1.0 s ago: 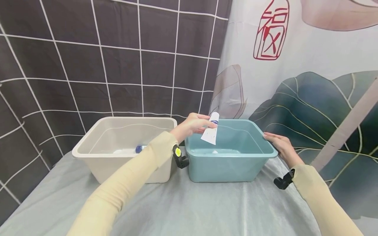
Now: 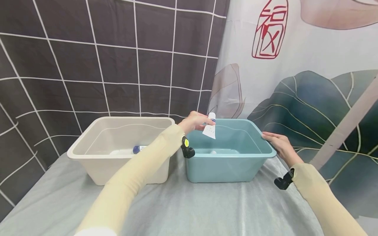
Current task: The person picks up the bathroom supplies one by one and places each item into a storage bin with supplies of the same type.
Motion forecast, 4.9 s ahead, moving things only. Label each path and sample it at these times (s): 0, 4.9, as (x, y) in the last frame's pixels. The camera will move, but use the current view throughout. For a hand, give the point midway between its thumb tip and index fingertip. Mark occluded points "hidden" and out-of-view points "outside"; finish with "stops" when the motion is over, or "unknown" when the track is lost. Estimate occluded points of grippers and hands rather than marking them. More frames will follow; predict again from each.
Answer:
left hand: (214, 122) (226, 137)

